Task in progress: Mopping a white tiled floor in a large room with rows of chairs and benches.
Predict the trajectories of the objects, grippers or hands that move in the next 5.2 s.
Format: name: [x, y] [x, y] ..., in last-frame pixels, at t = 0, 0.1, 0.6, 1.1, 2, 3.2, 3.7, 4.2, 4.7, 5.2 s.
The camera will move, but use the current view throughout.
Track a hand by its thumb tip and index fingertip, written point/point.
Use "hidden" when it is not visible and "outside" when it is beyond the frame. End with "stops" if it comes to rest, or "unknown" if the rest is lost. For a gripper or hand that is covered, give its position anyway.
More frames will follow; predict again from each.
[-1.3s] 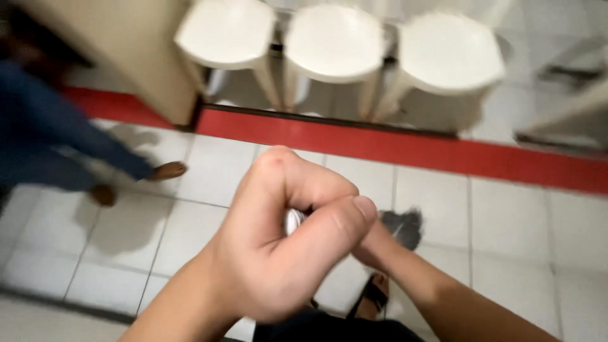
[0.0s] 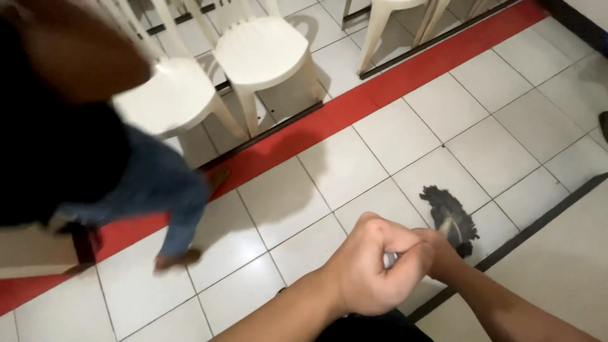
mop with dark gray head: [448, 220] [436, 239] [319, 260] [418, 255] [150, 276] outside [187, 181] [261, 158] [125, 247] [83, 256]
left hand: [421, 248]/[411, 274] [394, 270]/[390, 296] [210, 272]/[200, 327] [381, 293]/[362, 309] outside outside outside/[40, 238] [159, 180]/[167, 209] outside outside
right hand: [386, 254]/[378, 251] [380, 259]/[371, 257] [281, 269]/[274, 261] [381, 280]/[376, 273] [133, 262]/[131, 276] [106, 291]/[116, 297] [213, 222]/[220, 223] [270, 193]/[270, 195] [151, 272]/[152, 273] [139, 268]/[147, 271]

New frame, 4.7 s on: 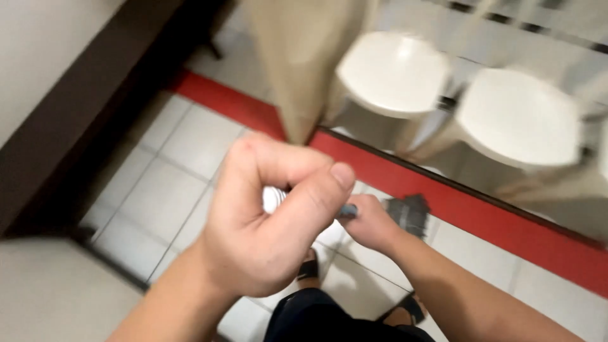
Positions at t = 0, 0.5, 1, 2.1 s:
mop with dark gray head: [407, 214] [381, 200] [449, 280] [280, 193]
left hand: [340, 172]/[322, 225] [370, 138]/[340, 204] [456, 223]/[412, 254] [210, 112]/[178, 166]
right hand: [337, 214]/[334, 215] [339, 208]/[339, 213] [402, 270]/[397, 273] [267, 174]/[265, 162]

